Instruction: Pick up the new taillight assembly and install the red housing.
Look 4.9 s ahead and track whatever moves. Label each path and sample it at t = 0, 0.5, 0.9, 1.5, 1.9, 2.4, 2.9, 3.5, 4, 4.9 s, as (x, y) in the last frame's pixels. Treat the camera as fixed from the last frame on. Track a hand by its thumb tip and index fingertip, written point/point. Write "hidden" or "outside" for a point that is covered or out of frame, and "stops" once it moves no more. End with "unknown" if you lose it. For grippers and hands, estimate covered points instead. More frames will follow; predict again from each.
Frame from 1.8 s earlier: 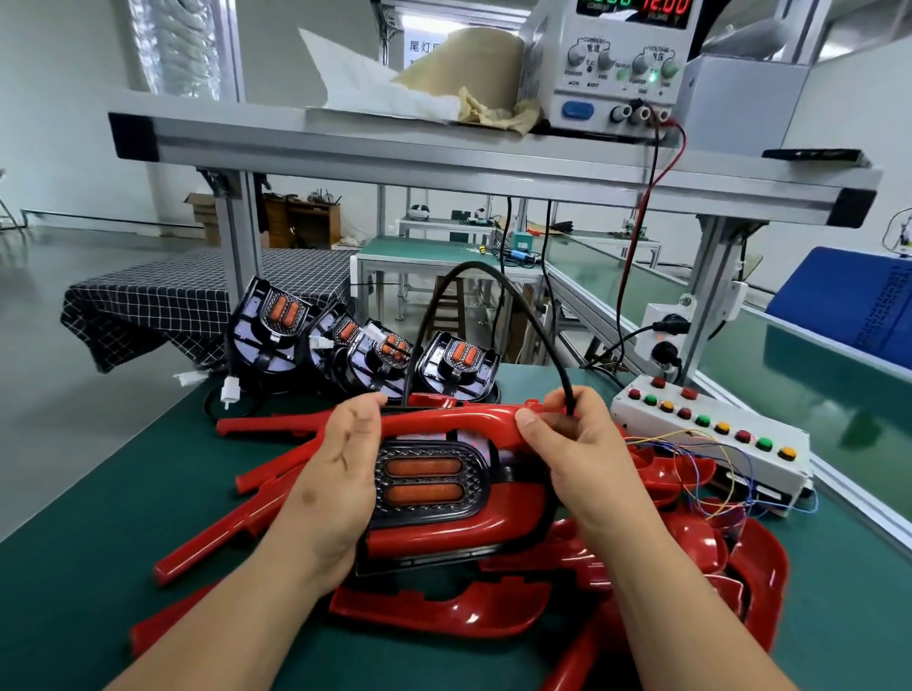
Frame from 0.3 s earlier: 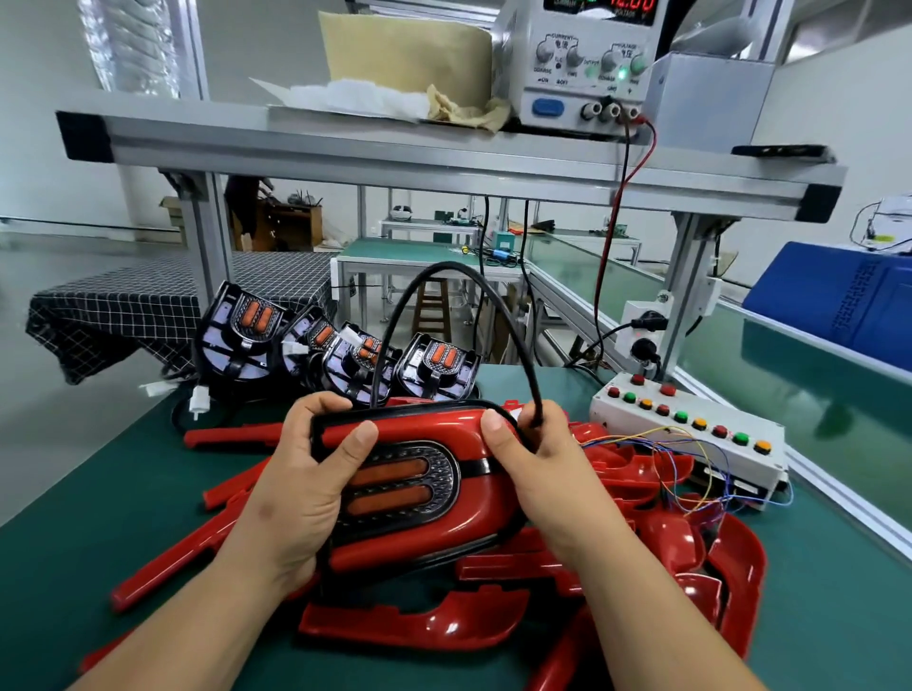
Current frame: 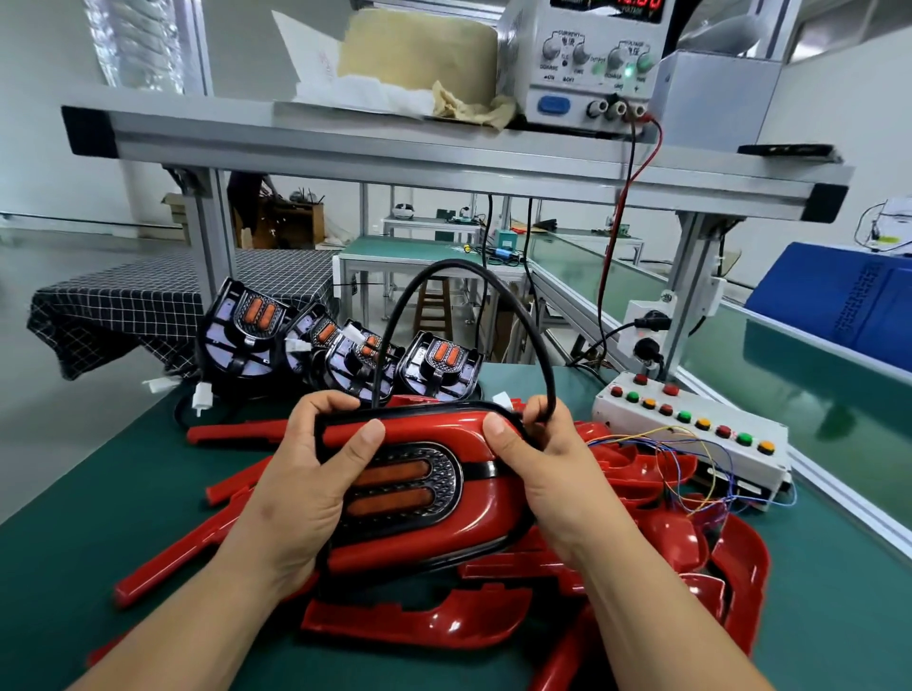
red and black taillight assembly with cord: (420, 487) (417, 484) (414, 479) (403, 470) (413, 461) (413, 466) (414, 466) (411, 498) (412, 505) (430, 511)
left hand: (376, 428)/(361, 402) (377, 417)/(360, 405) (345, 394)/(370, 400) (325, 398)/(362, 401) (322, 387)/(383, 403) (323, 389)/(377, 388) (331, 390)/(376, 388) (358, 410)/(366, 395) (344, 398)/(344, 372) (567, 339)/(575, 299)
right hand: (488, 425)/(519, 426) (476, 413)/(517, 419) (494, 415)/(530, 424) (523, 387)/(495, 412) (501, 418)/(535, 423) (496, 421)/(529, 425) (531, 381)/(502, 407) (596, 359)/(578, 369) (588, 364)/(570, 376) (573, 432)/(569, 425)

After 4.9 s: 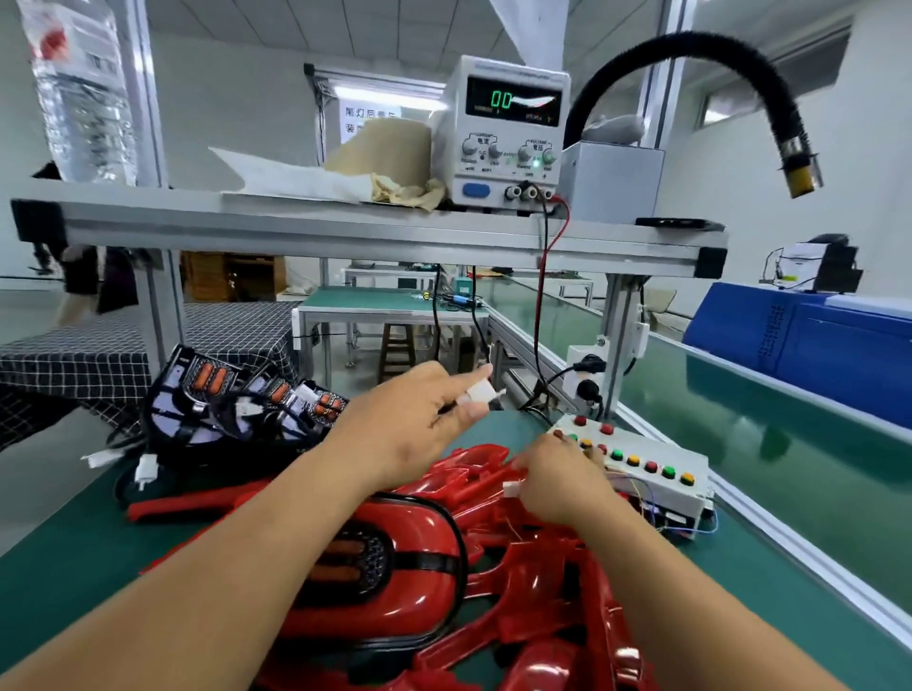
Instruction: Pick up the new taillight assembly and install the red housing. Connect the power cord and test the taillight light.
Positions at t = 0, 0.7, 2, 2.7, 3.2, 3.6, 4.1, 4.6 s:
red and black taillight assembly with cord: (370, 570) (375, 565) (383, 565) (361, 559) (361, 563) (363, 560) (381, 524) (394, 528)
white test connector with colored wires: (513, 489) (542, 435) (532, 453) (516, 472) (504, 500) (503, 499) (496, 494) hidden
left hand: (488, 399)/(499, 360) (505, 436)/(521, 422) (515, 426)/(500, 455) (258, 482)/(275, 486) (275, 482)/(295, 526) (294, 479)/(327, 507) (295, 469)/(342, 487) (309, 470)/(351, 484)
right hand: (515, 478)/(513, 470) (537, 443)/(539, 432) (530, 454)/(528, 459) (526, 472)/(520, 479) (522, 483)/(523, 481) (521, 483)/(521, 479) (525, 470)/(534, 464) (499, 444)/(542, 445)

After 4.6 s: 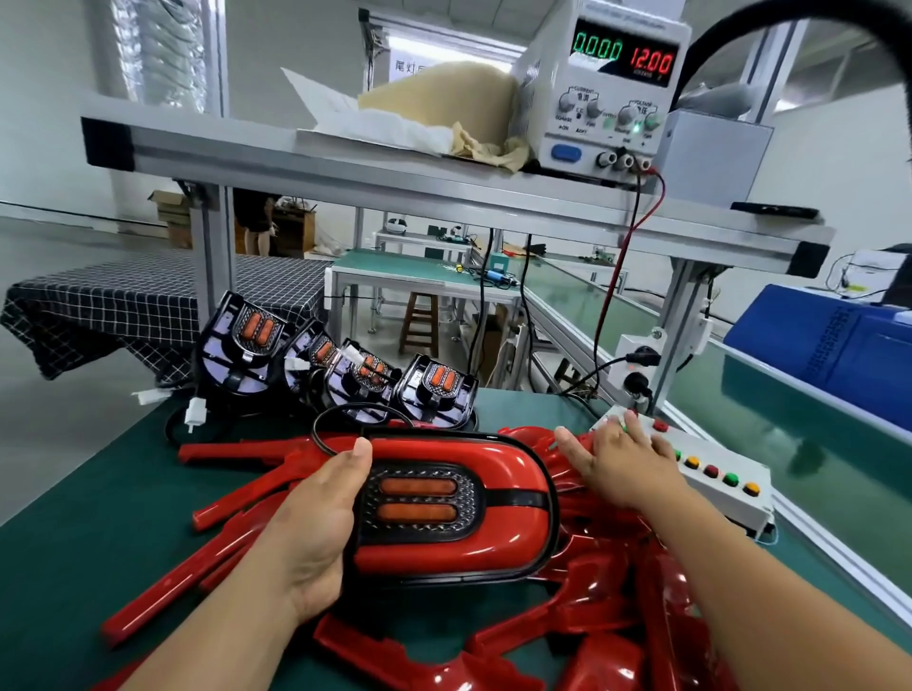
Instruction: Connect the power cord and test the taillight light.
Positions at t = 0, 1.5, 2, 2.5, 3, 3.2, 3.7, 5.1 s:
left hand: (367, 435)/(405, 453) (364, 439)/(407, 456) (367, 439)/(402, 454) (359, 429)/(386, 440) (364, 434)/(406, 454) stops
right hand: (558, 429)/(593, 434) (552, 434)/(596, 438) (546, 431)/(591, 430) (545, 433)/(592, 429) (619, 435)/(677, 435) (651, 461)/(706, 479) (650, 467)/(709, 480) (580, 443)/(626, 438)

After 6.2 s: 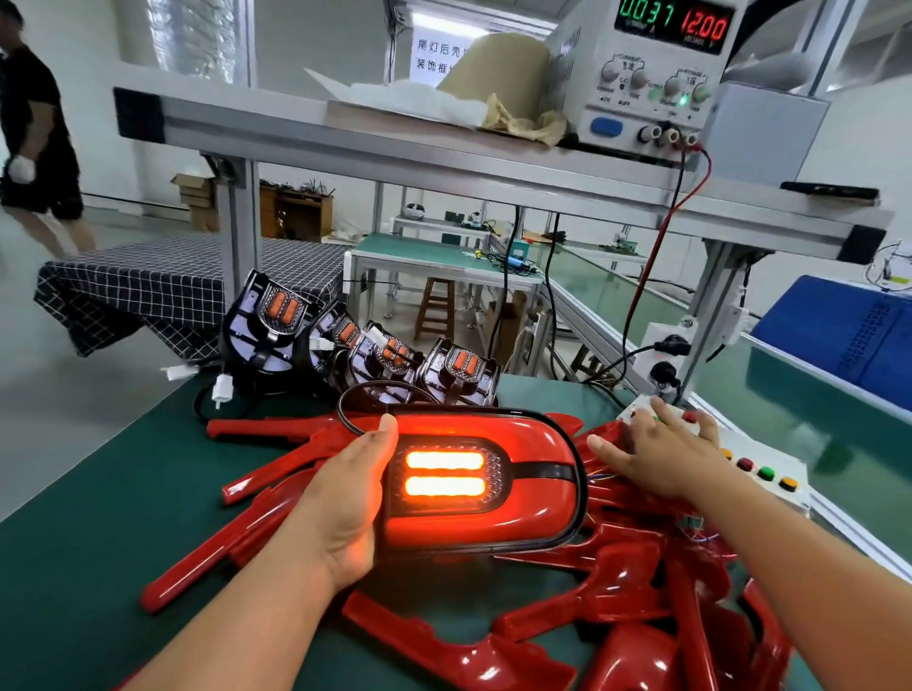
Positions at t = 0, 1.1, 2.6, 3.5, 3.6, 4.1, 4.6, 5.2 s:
red and black taillight assembly with cord: (477, 477) (482, 484) (483, 468) (479, 492) (469, 485) (461, 462) (470, 504) (462, 481)
left hand: (395, 417)/(431, 435) (402, 415)/(439, 441) (390, 398)/(437, 421) (391, 383)/(438, 412) (380, 383)/(428, 416) (356, 363)/(422, 404) (385, 390)/(426, 420) (369, 383)/(417, 413)
right hand: (589, 436)/(629, 419) (573, 454)/(574, 450) (574, 456)/(555, 418) (458, 393)/(417, 364) (480, 330)/(471, 356) (528, 363)/(554, 379) (506, 357)/(465, 431) (538, 456)/(512, 429)

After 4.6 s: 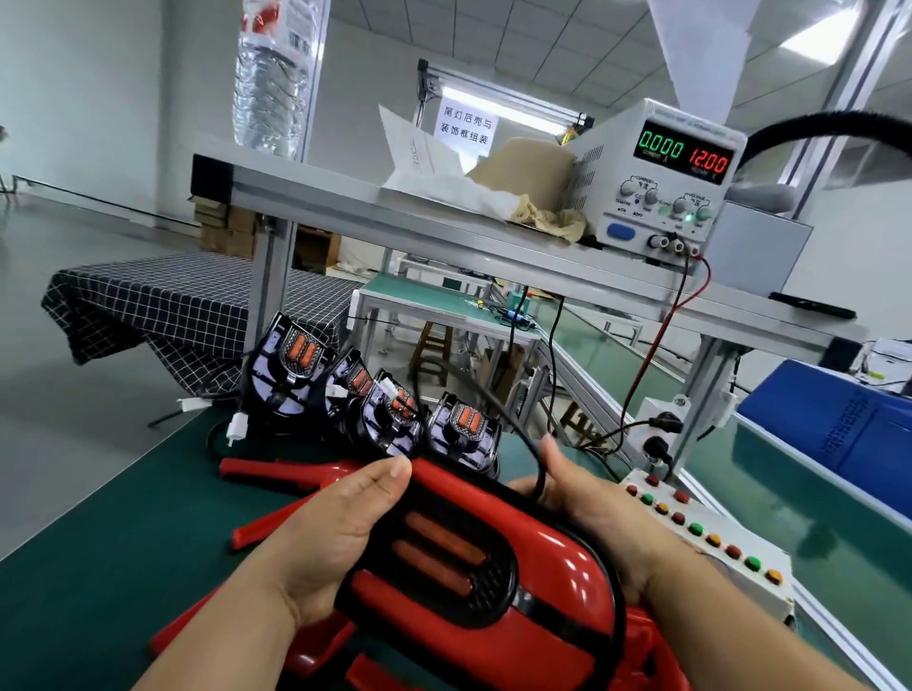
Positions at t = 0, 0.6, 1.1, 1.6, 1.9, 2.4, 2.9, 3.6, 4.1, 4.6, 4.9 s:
red and black taillight assembly with cord: (482, 577) (471, 551) (481, 508) (469, 519) (466, 539) (465, 544) (466, 431) (448, 470) (549, 504) outside outside
left hand: (412, 459)/(444, 489) (396, 449)/(433, 478) (383, 441)/(456, 484) (377, 434)/(439, 469) (404, 454)/(441, 476) (403, 456)/(436, 476) (383, 452)/(444, 447) (379, 452)/(422, 448) (474, 496)/(489, 472) (787, 591)/(817, 585) (903, 581)/outside
right hand: (524, 438)/(478, 502) (544, 532)/(521, 503) (516, 605)/(493, 542) (596, 477)/(578, 472) (514, 452)/(487, 442) (485, 501)/(481, 495) (507, 409)/(499, 428) (496, 440)/(526, 426) (609, 518)/(597, 486) outside outside

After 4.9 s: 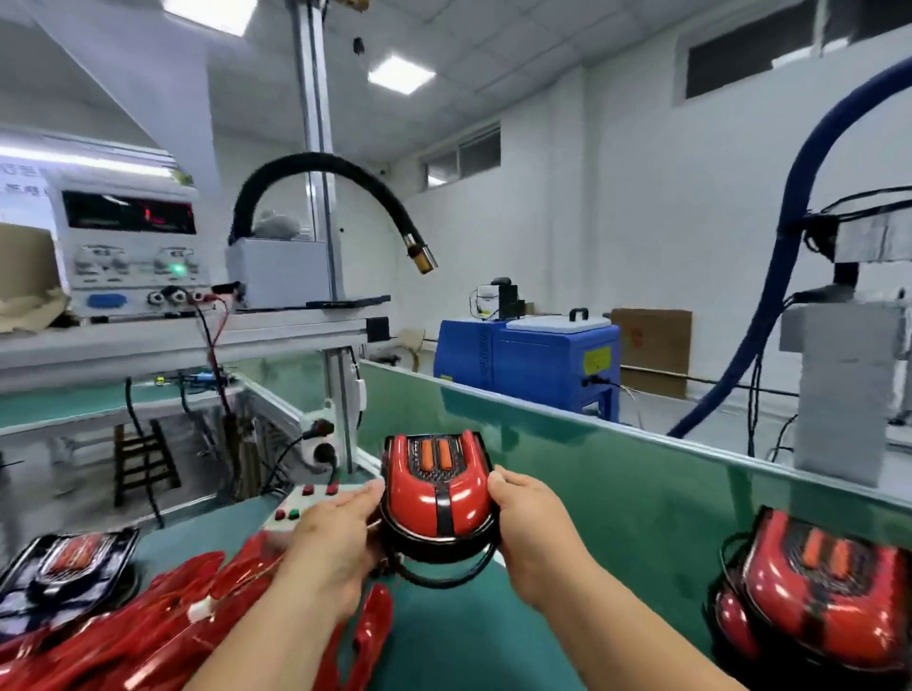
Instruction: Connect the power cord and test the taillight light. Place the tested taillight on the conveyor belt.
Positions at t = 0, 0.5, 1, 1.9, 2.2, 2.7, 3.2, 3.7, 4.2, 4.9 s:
red and black taillight assembly with cord: (437, 489) (458, 428) (454, 414) (794, 472) (843, 519) (846, 527) (844, 525) (844, 525) hidden hidden
left hand: (386, 484)/(405, 483) (421, 444)/(434, 437) (426, 428)/(431, 424) (712, 457)/(734, 453) (749, 497)/(790, 505) (759, 489)/(765, 484) (734, 465)/(729, 454) (686, 450)/(690, 442) (384, 510)/(396, 506) (4, 652)/(52, 629)
right hand: (481, 479)/(450, 485) (492, 419)/(472, 416) (482, 405)/(473, 401) (877, 481)/(835, 478) outside outside outside (864, 438)/(870, 486) (430, 474)/(450, 511) (30, 624)/(55, 638)

